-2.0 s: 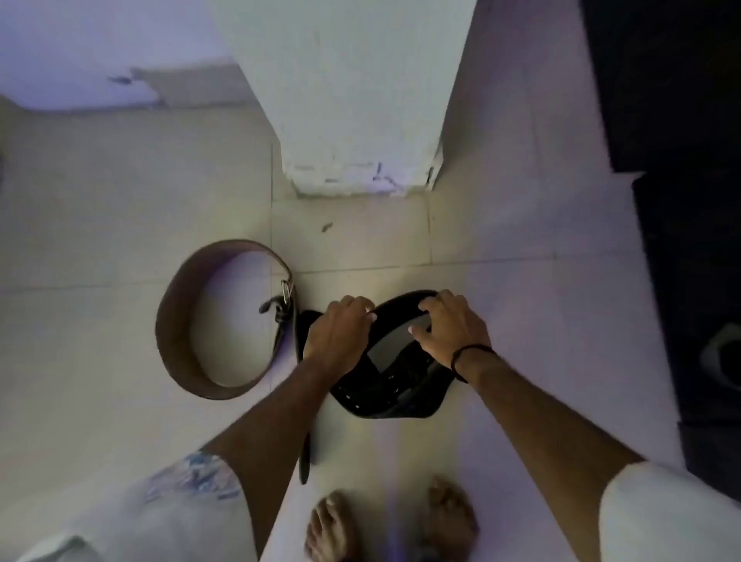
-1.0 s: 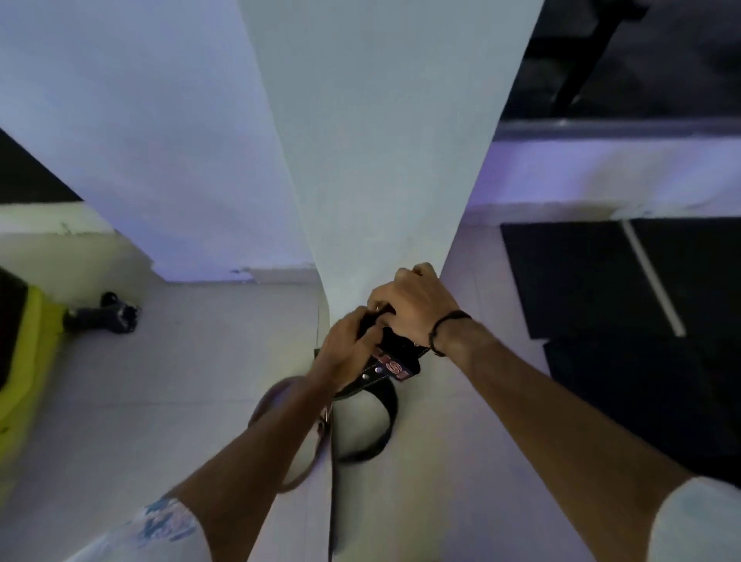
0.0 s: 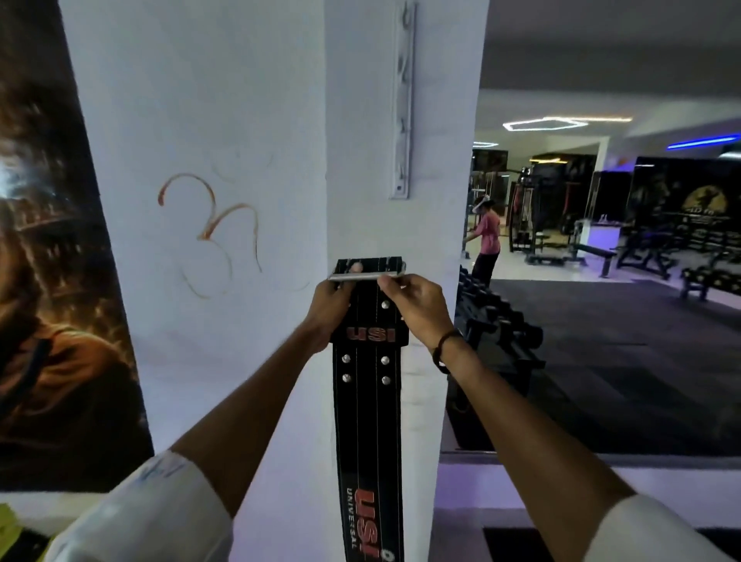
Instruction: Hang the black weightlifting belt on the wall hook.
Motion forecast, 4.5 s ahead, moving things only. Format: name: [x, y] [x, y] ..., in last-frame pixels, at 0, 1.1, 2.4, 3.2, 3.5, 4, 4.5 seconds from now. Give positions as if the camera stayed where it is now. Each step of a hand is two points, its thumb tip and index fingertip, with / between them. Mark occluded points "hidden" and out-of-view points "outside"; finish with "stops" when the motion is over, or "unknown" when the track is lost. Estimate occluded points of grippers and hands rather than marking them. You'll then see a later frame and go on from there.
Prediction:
black USI weightlifting belt: [368, 440] [366, 369] [400, 317] [394, 328] [401, 323] [414, 334] [395, 337]
left hand: [361, 266]/[371, 279] [375, 158]/[381, 183] [381, 290]/[387, 309] [382, 199]/[373, 160] [365, 217]/[363, 165] [360, 121]/[378, 142] [361, 148]/[373, 161]
right hand: [380, 278]/[383, 289] [394, 236]/[391, 239] [430, 141]/[424, 139] [430, 169]/[422, 168] [427, 155]/[420, 155] [437, 175]/[435, 172] [415, 193]/[402, 178]

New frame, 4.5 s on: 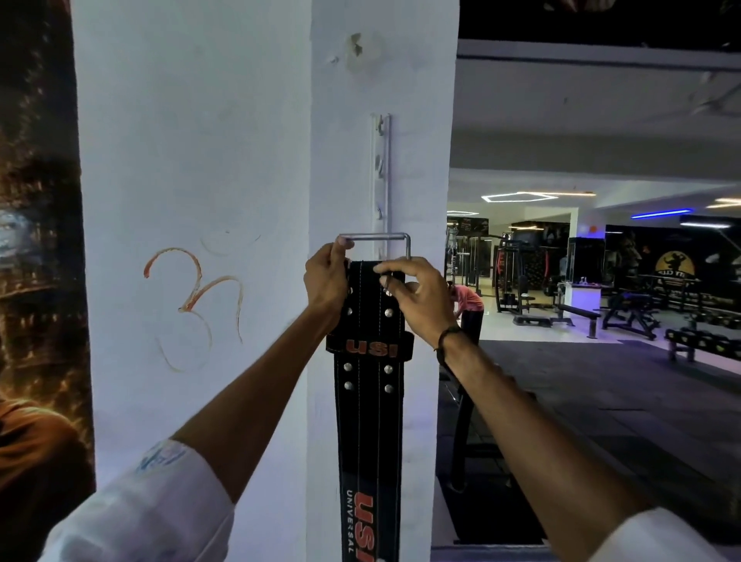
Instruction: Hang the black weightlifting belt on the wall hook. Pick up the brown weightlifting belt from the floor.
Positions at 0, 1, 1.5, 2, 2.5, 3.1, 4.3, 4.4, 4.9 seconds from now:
black USI weightlifting belt: [370, 429] [382, 400] [374, 386] [372, 386] [380, 412] [328, 389] stops
left hand: [339, 236]/[351, 246] [353, 270]/[359, 267] [356, 261]/[363, 263] [356, 266]/[353, 270] [347, 282]/[347, 272] [323, 385]/[310, 355] outside outside outside
right hand: [390, 278]/[377, 265] [386, 270]/[391, 264] [392, 262]/[392, 272] [390, 265]/[391, 289] [390, 292]/[392, 268] [381, 389]/[386, 379] outside outside outside

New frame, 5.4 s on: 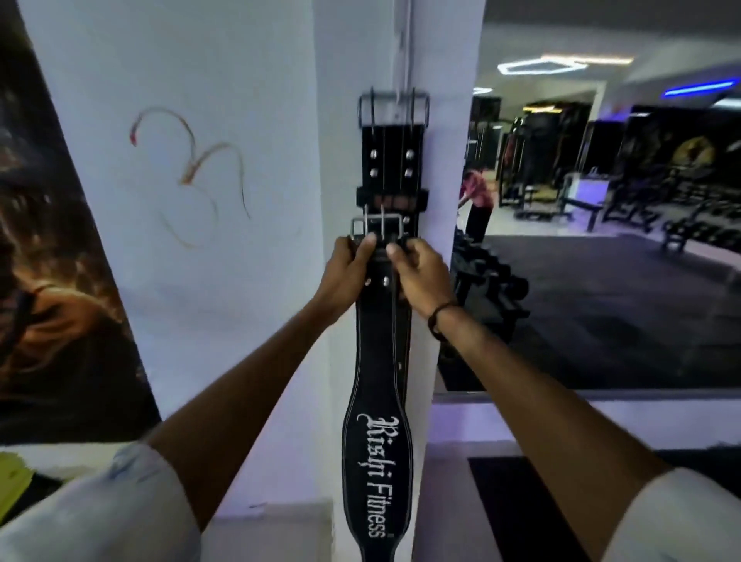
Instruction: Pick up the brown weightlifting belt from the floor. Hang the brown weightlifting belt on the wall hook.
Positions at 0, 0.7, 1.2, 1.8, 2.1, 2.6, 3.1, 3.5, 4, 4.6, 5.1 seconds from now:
brown-lined Rishi Fitness weightlifting belt: [377, 423] [392, 333] [388, 322] [383, 313] [403, 295] [413, 282] [409, 292] [418, 293] [397, 243] [392, 237] [397, 236]
left hand: [371, 233]/[368, 248] [389, 60]/[389, 93] [393, 61]/[391, 91] [388, 82]/[385, 102] [393, 259]/[387, 280] [400, 252]/[397, 264] [405, 96]/[401, 38] [401, 132]/[410, 83] [380, 83]/[393, 38] [388, 70]/[395, 42] [391, 47]/[390, 80]
right hand: [391, 245]/[394, 252] [398, 228]/[399, 250] [403, 205]/[408, 211] [419, 104]/[414, 123] [443, 82]/[439, 100] [461, 49]/[453, 74] [449, 77]/[475, 51] [436, 105]/[425, 71] [412, 30]/[410, 29] [410, 42]/[409, 51] [406, 52]/[410, 66]

